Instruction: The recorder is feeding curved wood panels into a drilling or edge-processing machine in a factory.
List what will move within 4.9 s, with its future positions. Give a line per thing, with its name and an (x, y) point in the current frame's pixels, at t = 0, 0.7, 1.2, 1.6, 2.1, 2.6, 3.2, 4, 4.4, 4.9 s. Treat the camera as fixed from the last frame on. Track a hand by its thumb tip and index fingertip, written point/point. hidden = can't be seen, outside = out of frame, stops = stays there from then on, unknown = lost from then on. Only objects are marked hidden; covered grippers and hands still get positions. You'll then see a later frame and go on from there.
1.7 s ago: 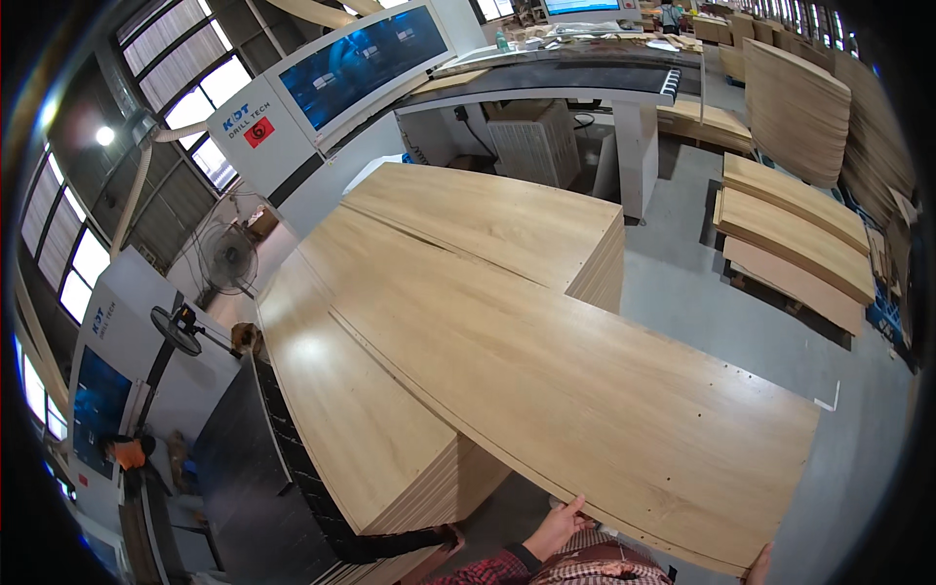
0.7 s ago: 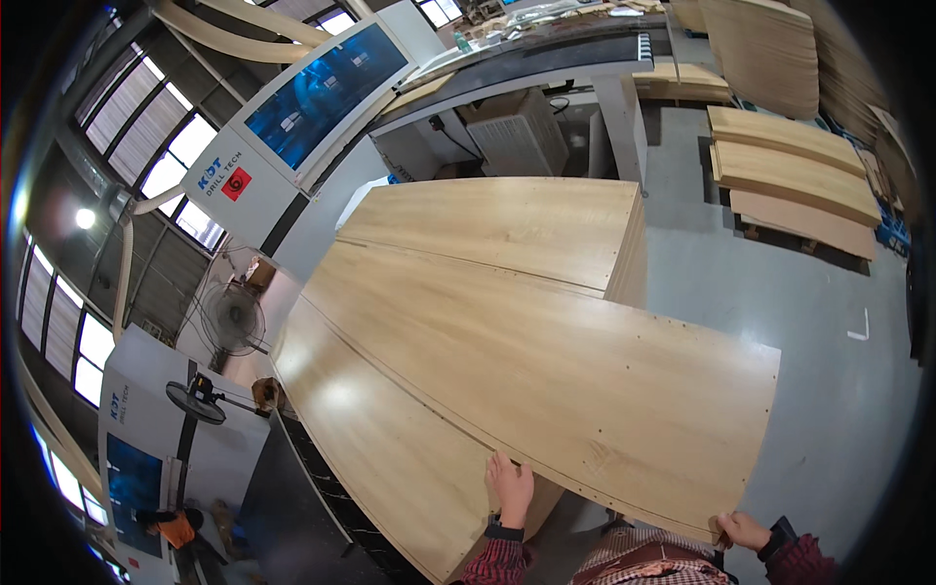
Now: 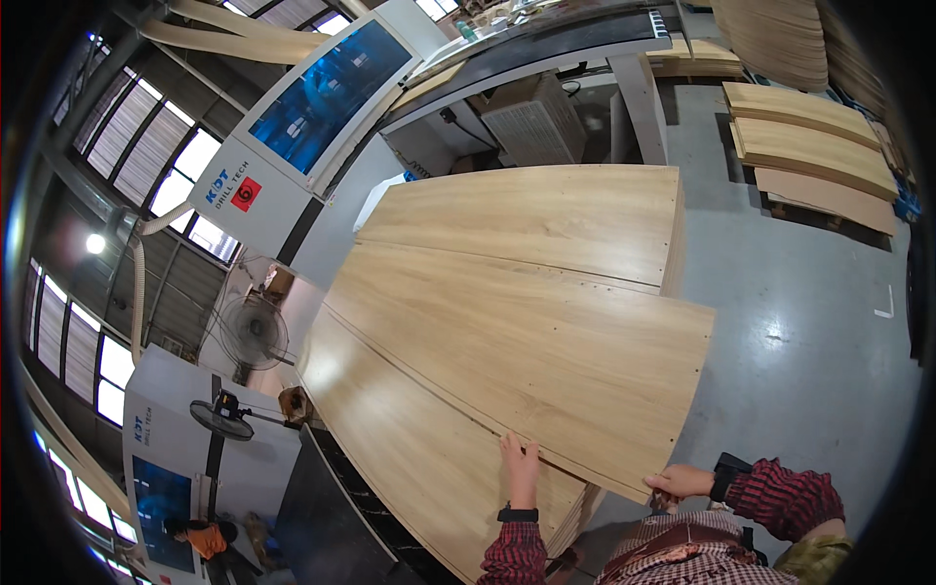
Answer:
long drilled wood panel: (490, 339) (498, 321) (489, 314) (456, 337) hidden hidden hidden hidden hidden hidden
left hand: (532, 443)/(509, 433) (517, 423)/(497, 417) (508, 428)/(487, 421) (656, 341)/(650, 334) (790, 201)/(797, 212) (742, 128)/(747, 137) (733, 98)/(738, 104) (720, 67)/(724, 72) (722, 87)/(723, 93) (724, 99)/(724, 106)
right hand: (649, 478)/(663, 497) (584, 454)/(607, 472) (582, 461)/(607, 476) (771, 373)/(768, 370) (795, 225)/(791, 217) (829, 339)/(828, 338) (814, 223)/(813, 230) (773, 131)/(770, 135) (761, 128)/(758, 131) (771, 119)/(767, 121)

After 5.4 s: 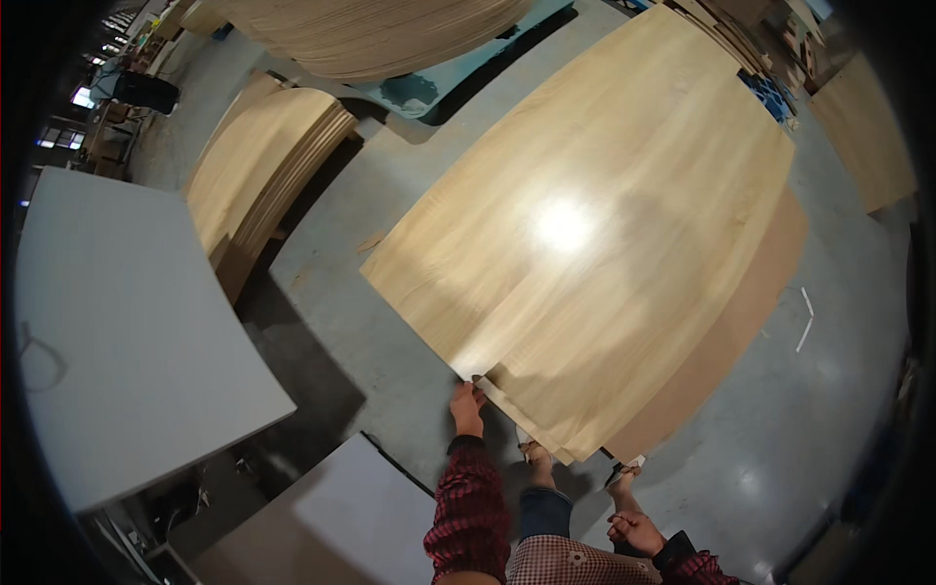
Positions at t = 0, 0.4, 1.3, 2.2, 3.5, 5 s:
light oak grooved panel: (643, 249) (642, 249) (646, 232) (783, 328) (780, 334) (684, 251)
left hand: (467, 382)/(471, 380) (467, 378)/(467, 388) (629, 464)/(635, 468) (818, 374)/(813, 374) (836, 392)/(836, 374) (803, 358)/(797, 355)
right hand: (617, 519)/(610, 524) (611, 477)/(604, 484) (679, 405)/(672, 398) (802, 525)/(807, 522) (893, 368)/(891, 353) (807, 179)/(797, 164)

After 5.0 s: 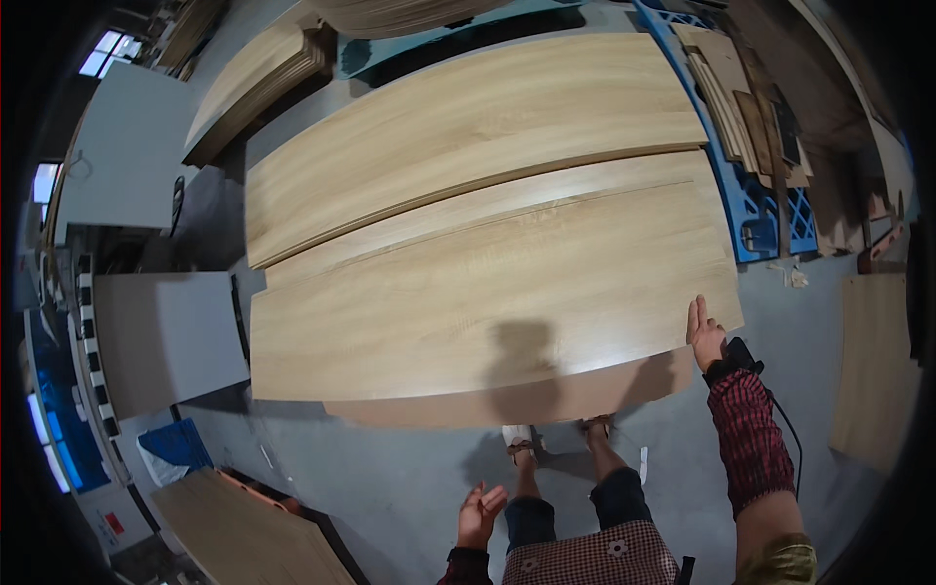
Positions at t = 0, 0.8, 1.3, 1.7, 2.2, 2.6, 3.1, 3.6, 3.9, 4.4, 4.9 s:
light oak grooved panel: (497, 300) (217, 417) stops
left hand: (476, 489)/(485, 483) outside/(448, 580) outside (319, 581)/(325, 577) (263, 548)/(269, 542) (203, 521)/(205, 515) (188, 503)/(192, 499) (180, 487)/(184, 484) (160, 473)/(163, 470) (141, 464)/(143, 460) (119, 432)/(120, 428)
right hand: (702, 334)/(698, 305) (487, 503)/(498, 501) (366, 527)/(374, 518) (264, 496)/(273, 495) (236, 489)/(242, 488) (232, 442)/(238, 442) (173, 454)/(177, 454) (155, 442)/(158, 443) (140, 445)/(143, 446) (111, 444)/(112, 444) (97, 421)/(95, 418)

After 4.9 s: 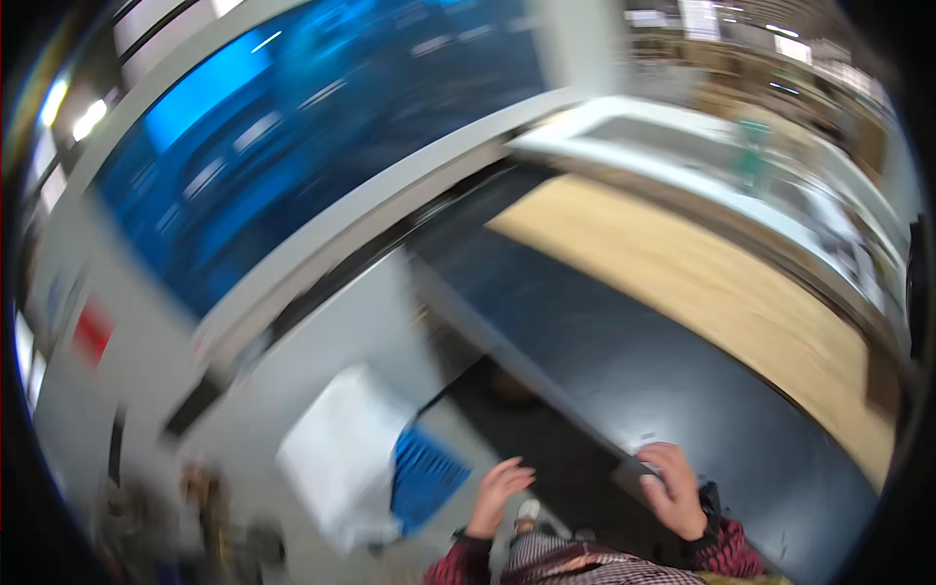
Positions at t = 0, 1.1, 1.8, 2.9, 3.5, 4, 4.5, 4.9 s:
grooved wood panel with drill holes: (717, 300) (749, 395) (676, 510) (653, 514) (664, 547) hidden hidden hidden
left hand: (514, 468)/(520, 457) (611, 445)/(622, 458) (524, 470)/(528, 446) (512, 472)/(512, 449) (513, 434)/(522, 414) (639, 503)/(658, 491) outside unknown
right hand: (649, 479)/(647, 456) (663, 461)/(687, 437) (759, 492)/(769, 492) (762, 564)/(762, 575) outside unknown

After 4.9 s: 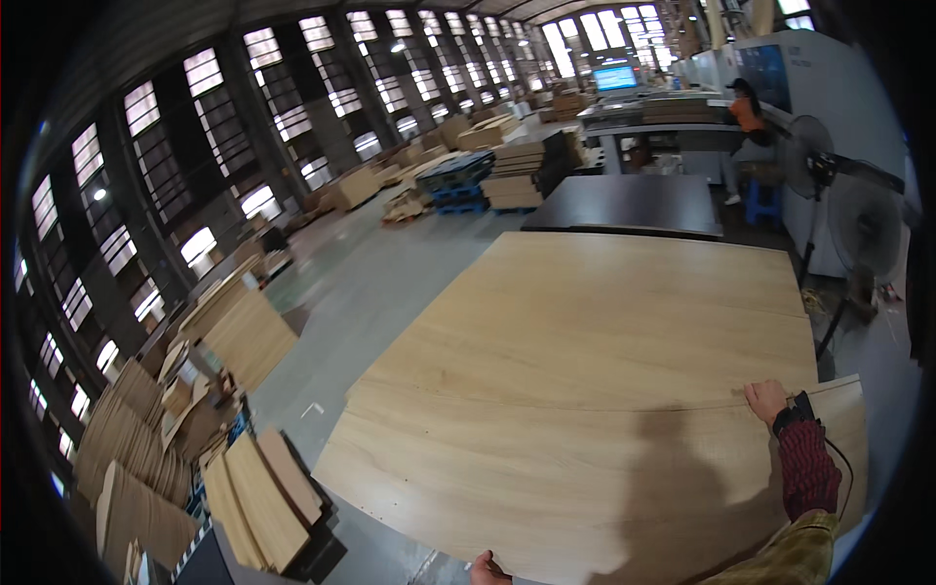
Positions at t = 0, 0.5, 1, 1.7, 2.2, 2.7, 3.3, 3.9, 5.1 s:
light oak grooved panel: (263, 500) (263, 500) (263, 500) (263, 500) (263, 500) (263, 500) (290, 517) (259, 508) (215, 542)
grooved wood panel with drill holes: (585, 483) (539, 448) (375, 430) (375, 430) hidden hidden hidden hidden hidden
left hand: (492, 551)/(496, 551) (446, 523)/(459, 519) (331, 571)/(341, 569) (287, 541)/(296, 541) (281, 545)/(288, 544) (294, 549)/(302, 549) (295, 525)/(306, 524) (287, 522)/(298, 522) (185, 536)/(189, 536)
right hand: (747, 386)/(756, 395) (603, 383)/(607, 383) (364, 528)/(370, 529) (290, 483)/(297, 487) (279, 524)/(286, 527) (302, 526)/(308, 528) (320, 525)/(331, 523) (283, 512)/(288, 516) (260, 496)/(263, 502)

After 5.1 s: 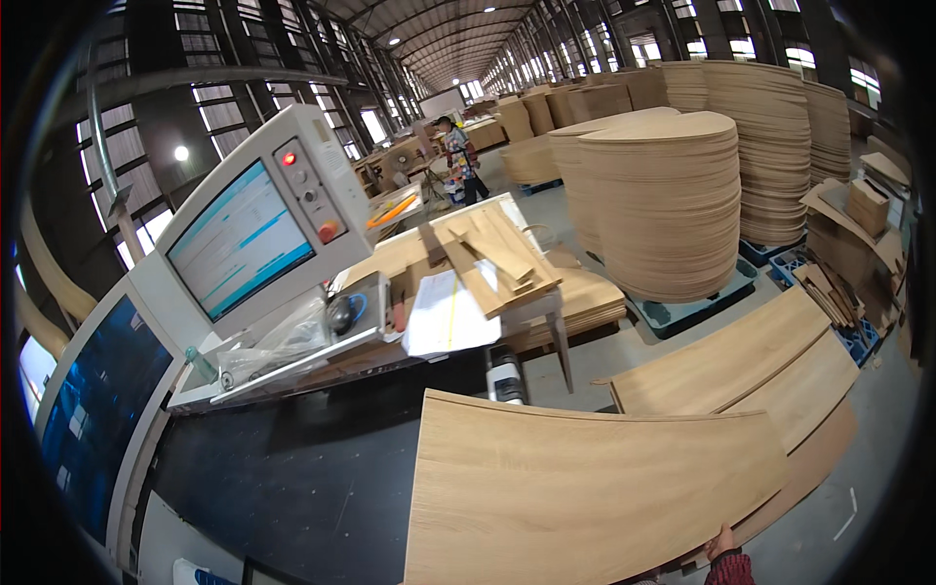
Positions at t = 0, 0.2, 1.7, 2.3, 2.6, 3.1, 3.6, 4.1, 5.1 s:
light oak grooved panel: (600, 490) (544, 501) (344, 529) (239, 509) (225, 504) (233, 487) (204, 466) (210, 448) (208, 443)
left hand: outside outside (292, 574)/(288, 560) (230, 535)/(227, 524) (215, 530)/(212, 519) (192, 512)/(186, 501) (187, 497)/(184, 488) (187, 474)/(186, 466) (188, 467)/(186, 458)
right hand: (725, 519)/(712, 523) (705, 533)/(694, 538) outside (281, 568)/(279, 581) (251, 554)/(252, 560) (226, 519)/(222, 504) (216, 502)/(212, 486) (225, 482)/(221, 465) (212, 474)/(208, 459)

